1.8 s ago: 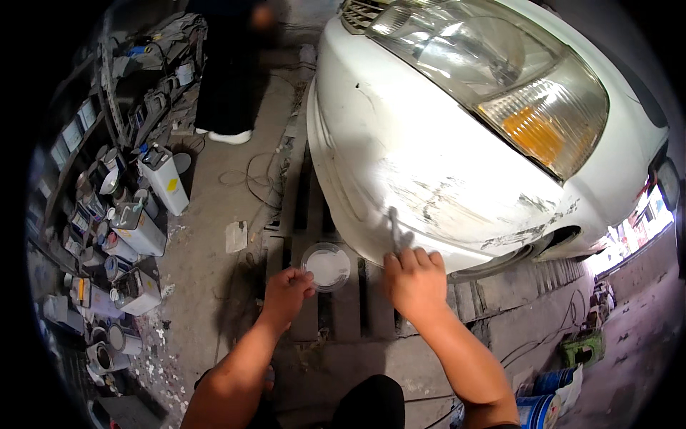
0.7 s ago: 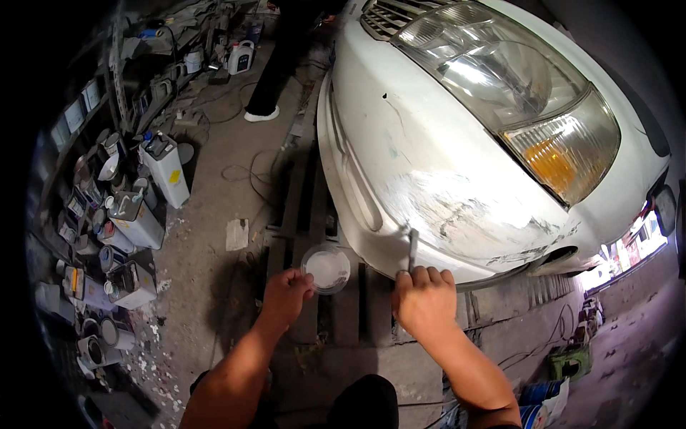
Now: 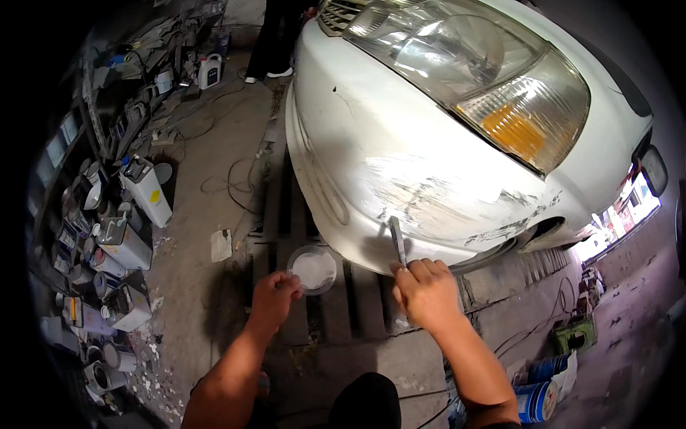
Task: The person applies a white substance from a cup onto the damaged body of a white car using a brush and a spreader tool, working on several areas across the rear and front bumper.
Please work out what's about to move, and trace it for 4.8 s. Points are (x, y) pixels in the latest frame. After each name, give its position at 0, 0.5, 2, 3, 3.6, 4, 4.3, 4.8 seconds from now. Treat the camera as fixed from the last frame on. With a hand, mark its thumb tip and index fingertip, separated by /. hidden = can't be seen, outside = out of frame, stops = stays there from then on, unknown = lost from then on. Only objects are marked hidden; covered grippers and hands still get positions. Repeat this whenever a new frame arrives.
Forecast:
clear plastic cup of white paint: (312, 269) (319, 273) (311, 269) (314, 268) (320, 273) (343, 282) stops
small paintbrush with wooden handle: (400, 247) (416, 241) (441, 229) (453, 235) (476, 247) (375, 299) (366, 305) (393, 296)
left hand: (295, 277)/(297, 286) (301, 281)/(303, 286) (296, 277)/(298, 284) (296, 278)/(297, 283) (299, 281)/(302, 286) (325, 291)/(320, 298) (331, 296)/(326, 300) (327, 290)/(327, 296)
right hand: (408, 286)/(404, 274) (420, 258)/(419, 244) (438, 235)/(443, 233) (456, 247)/(459, 241) (471, 258)/(477, 253) (379, 309)/(384, 300) (365, 306)/(370, 301) (410, 288)/(409, 294)

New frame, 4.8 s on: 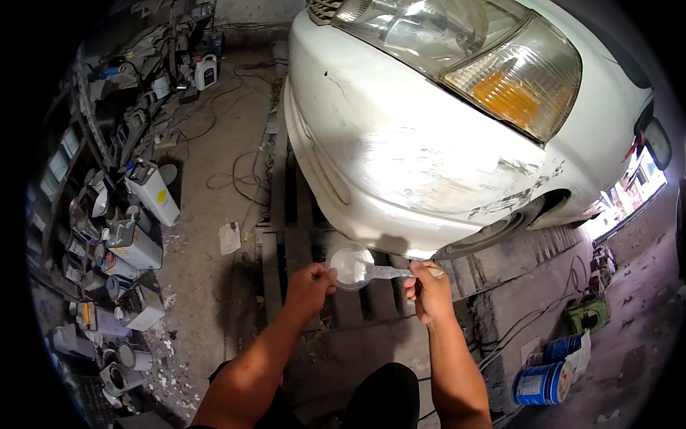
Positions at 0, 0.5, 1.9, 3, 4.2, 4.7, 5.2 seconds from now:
clear plastic cup of white paint: (349, 266) (350, 263) (336, 258) (331, 255) (327, 259) (322, 259) (328, 260)
small paintbrush with wooden handle: (399, 272) (434, 259) (414, 173) (455, 195) (400, 232) (478, 241) (483, 223)
left hand: (333, 270)/(333, 277) (330, 266)/(330, 274) (319, 263)/(319, 270) (315, 260)/(315, 270) (311, 264)/(311, 270) (305, 264)/(304, 269) (312, 264)/(309, 271)
right hand: (415, 263)/(415, 269) (458, 254)/(455, 257) (412, 190)/(415, 191) (455, 207)/(460, 200) (400, 249)/(404, 238) (480, 248)/(484, 241) (485, 235)/(490, 224)

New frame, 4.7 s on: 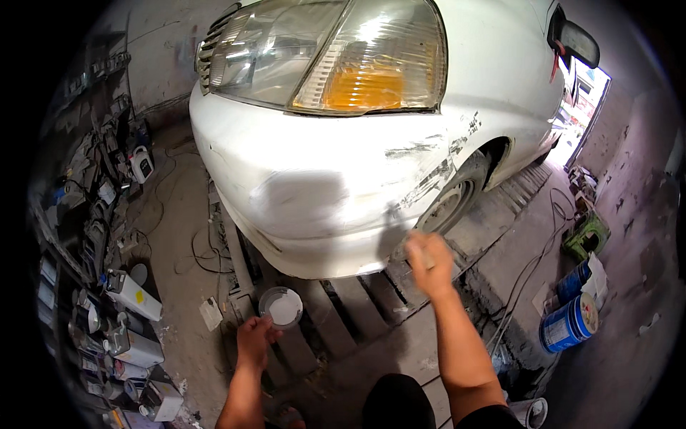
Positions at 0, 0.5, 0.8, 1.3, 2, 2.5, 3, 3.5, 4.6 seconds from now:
clear plastic cup of white paint: (281, 308) (287, 307) (289, 307) (290, 307) (292, 307) (288, 308) (288, 309) (292, 309) (297, 308)
small paintbrush with wooden handle: (411, 238) (400, 223) (471, 171) (418, 191) (378, 217) (388, 205) (435, 204) (447, 201) (455, 205)
right hand: (415, 245)/(417, 235) (407, 233)/(408, 220) (469, 175)/(467, 170) (422, 201)/(420, 188) (388, 231)/(387, 218) (392, 222)/(391, 208) (430, 215)/(432, 205) (446, 211)/(446, 203) (462, 201)/(456, 202)

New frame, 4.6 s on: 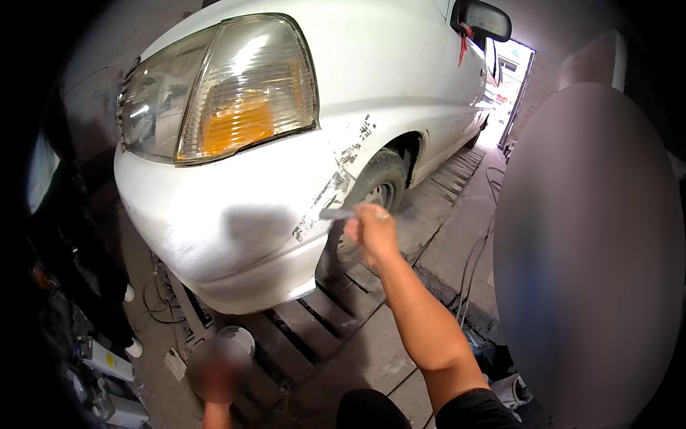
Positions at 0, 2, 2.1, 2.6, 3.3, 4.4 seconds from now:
clear plastic cup of white paint: (235, 344) (274, 344) (277, 346) (280, 347) (279, 345) (264, 351)
small paintbrush with wooden handle: (353, 214) (293, 343) (292, 348) (306, 336) (313, 329) (360, 186)
left hand: (223, 357)/(224, 359) (263, 357)/(265, 361) (267, 359)/(268, 363) (271, 357)/(271, 361) (267, 353)/(270, 358) (252, 363)/(252, 364)
right hand: (358, 209)/(354, 211) (293, 348)/(297, 341) (290, 353)/(297, 344) (309, 318)/(311, 332) (322, 322)/(321, 324) (368, 190)/(364, 190)

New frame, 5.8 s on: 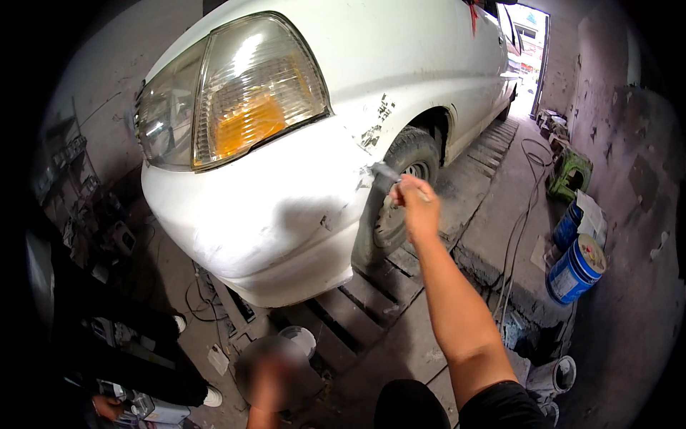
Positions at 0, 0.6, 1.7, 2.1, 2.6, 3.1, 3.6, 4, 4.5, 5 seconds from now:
small paintbrush with wooden handle: (399, 180) (377, 211) (359, 209) (369, 227) (375, 224) (374, 224) (381, 220) (376, 220) (397, 208) (385, 211)
right hand: (404, 186)/(400, 182) (389, 203)/(384, 204) (359, 211)/(359, 206) (370, 229)/(365, 224) (370, 234)/(366, 230) (370, 232)/(368, 228) (387, 231)/(380, 220) (386, 231)/(379, 222) (401, 206)/(398, 205) (388, 215)/(389, 204)

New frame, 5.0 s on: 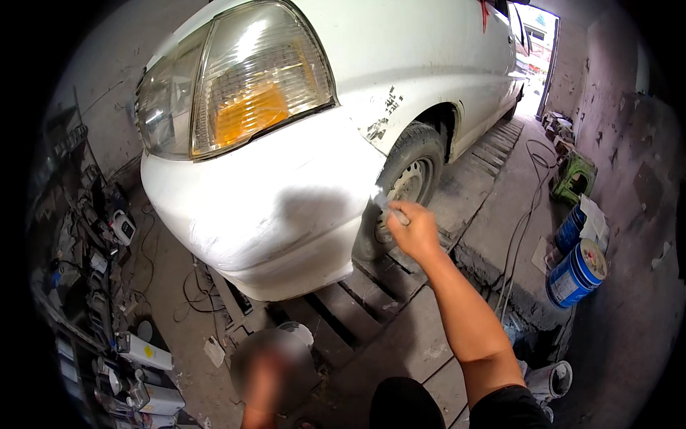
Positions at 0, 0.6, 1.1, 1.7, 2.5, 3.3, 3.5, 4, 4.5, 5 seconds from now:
clear plastic cup of white paint: (294, 339) (293, 339) (299, 352) (279, 381) (338, 349) (348, 343) (353, 343) (362, 338) (361, 319) (357, 305)
small paintbrush with wooden handle: (390, 207) (406, 175) (393, 149) (406, 154) (405, 138) (422, 106) (403, 131) (403, 138) (406, 143) (423, 130)
left hand: (278, 351)/(279, 354) (276, 351)/(277, 355) (282, 359)/(282, 362) (248, 387)/(249, 393) (314, 361)/(317, 371) (323, 351)/(328, 366) (329, 353)/(333, 364) (342, 351)/(349, 359) (340, 333)/(348, 339) (336, 317)/(343, 326)
right hand: (393, 211)/(395, 200) (407, 183)/(408, 176) (403, 154)/(401, 148) (413, 155)/(410, 156) (405, 134)/(403, 139) (419, 110)/(418, 113) (404, 131)/(403, 133) (418, 148)/(411, 139) (416, 152)/(408, 143) (429, 143)/(422, 134)

